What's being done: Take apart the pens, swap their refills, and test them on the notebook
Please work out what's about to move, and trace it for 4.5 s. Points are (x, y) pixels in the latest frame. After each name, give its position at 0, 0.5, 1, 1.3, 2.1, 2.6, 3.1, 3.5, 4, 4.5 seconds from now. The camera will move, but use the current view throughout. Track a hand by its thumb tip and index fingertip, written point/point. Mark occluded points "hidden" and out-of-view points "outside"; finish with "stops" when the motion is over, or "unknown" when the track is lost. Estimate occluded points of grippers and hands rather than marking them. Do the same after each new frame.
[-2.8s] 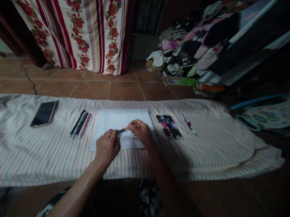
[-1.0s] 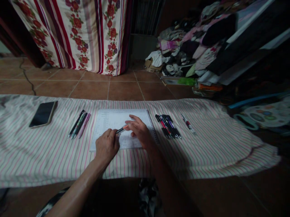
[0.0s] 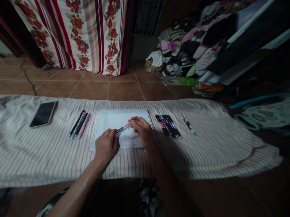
black pen barrel: (118, 131) (119, 131) (118, 132) (116, 133) (114, 134) (113, 134) (112, 134) (113, 134) (117, 134) (119, 134)
orange pen top section: (129, 124) (129, 124) (127, 126) (125, 126) (125, 125) (135, 123) (135, 128) (135, 127) (130, 127) (132, 127)
left hand: (117, 134)/(117, 132) (118, 135)/(119, 128) (120, 134)/(120, 129) (119, 133)/(120, 129) (118, 132)/(118, 131) (117, 132)/(118, 131) (117, 131)/(118, 131) (117, 131)/(119, 131) (120, 133)/(123, 130) (122, 134)/(125, 130)
right hand: (132, 121)/(132, 119) (132, 123)/(132, 120) (129, 125)/(128, 122) (127, 126)/(127, 123) (127, 124)/(127, 121) (138, 120)/(137, 118) (137, 124)/(136, 123) (139, 123)/(136, 121) (126, 128)/(125, 125) (129, 127)/(127, 126)

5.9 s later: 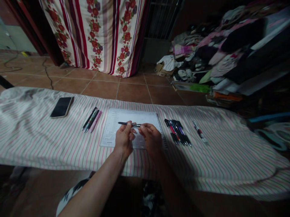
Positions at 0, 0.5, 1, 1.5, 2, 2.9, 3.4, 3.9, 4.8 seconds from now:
black pen barrel: (129, 124) (125, 123) (127, 124) (127, 125) (127, 126) (123, 127) (123, 128) (128, 129) (135, 131)
left hand: (132, 121)/(132, 123) (129, 121)/(128, 123) (131, 122)/(130, 126) (128, 124)/(128, 125) (131, 124)/(129, 129) (126, 125)/(124, 128) (127, 126)/(125, 131) (133, 129)/(131, 132) (136, 136)/(138, 136)
right hand: (141, 125)/(142, 126) (140, 127)/(140, 129) (138, 128)/(139, 132) (139, 131)/(137, 131) (136, 133)/(134, 131) (136, 133)/(134, 130) (134, 136)/(132, 137) (134, 137)/(134, 138) (138, 133)/(134, 126)

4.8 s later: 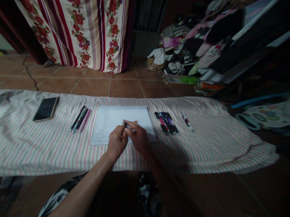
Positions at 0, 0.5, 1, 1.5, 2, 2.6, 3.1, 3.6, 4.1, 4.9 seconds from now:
right hand: (127, 128)/(123, 121) (126, 127)/(124, 125) (127, 126)/(127, 127) (127, 125)/(129, 128) (127, 126)/(123, 120) (126, 125)/(123, 123) (126, 126)/(124, 122) (126, 125)/(123, 124) (125, 125)/(124, 125) (127, 126)/(127, 124)

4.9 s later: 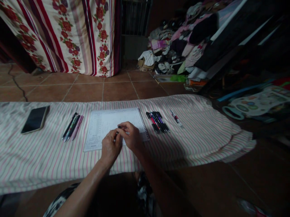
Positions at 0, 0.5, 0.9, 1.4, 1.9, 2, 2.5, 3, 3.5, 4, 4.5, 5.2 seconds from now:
black pen barrel: (118, 130) (117, 129) (112, 128) (112, 132) (108, 133) (107, 133) (107, 132) (107, 132) (102, 130) (98, 129) stops
orange pen top section: hidden hidden (126, 123) (126, 126) (127, 125) (126, 125) (122, 126) (122, 127) (119, 123) (115, 122) (114, 121) (117, 126)
left hand: (119, 134)/(121, 132) (118, 133)/(119, 133) (116, 132)/(117, 132) (116, 133)/(115, 134) (111, 132)/(109, 134) (111, 132)/(109, 135) (111, 130)/(108, 135) (111, 130)/(107, 135) (105, 127)/(103, 132) (100, 128)/(98, 131) (99, 128)/(96, 131) (98, 128)/(95, 131)
right hand: (118, 129)/(118, 127) (116, 128)/(118, 128) (123, 126)/(123, 120) (129, 126)/(125, 123) (126, 126)/(126, 126) (125, 126)/(126, 126) (121, 127)/(124, 127) (119, 127)/(123, 128) (118, 124)/(122, 125) (113, 124)/(117, 123) (113, 123)/(116, 122) (116, 128)/(117, 124)

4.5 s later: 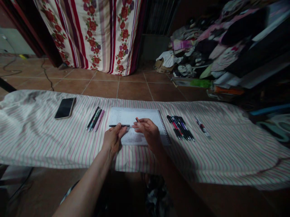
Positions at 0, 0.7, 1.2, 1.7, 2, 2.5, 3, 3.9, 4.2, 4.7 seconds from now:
orange pen top section: (138, 121) (139, 126) (138, 126) (138, 126) (138, 127) (137, 127) stops
right hand: (137, 122)/(139, 122) (138, 127)/(138, 124) (138, 128)/(138, 125) (138, 129)/(137, 125) (138, 129)/(137, 126) (137, 130)/(135, 126) stops

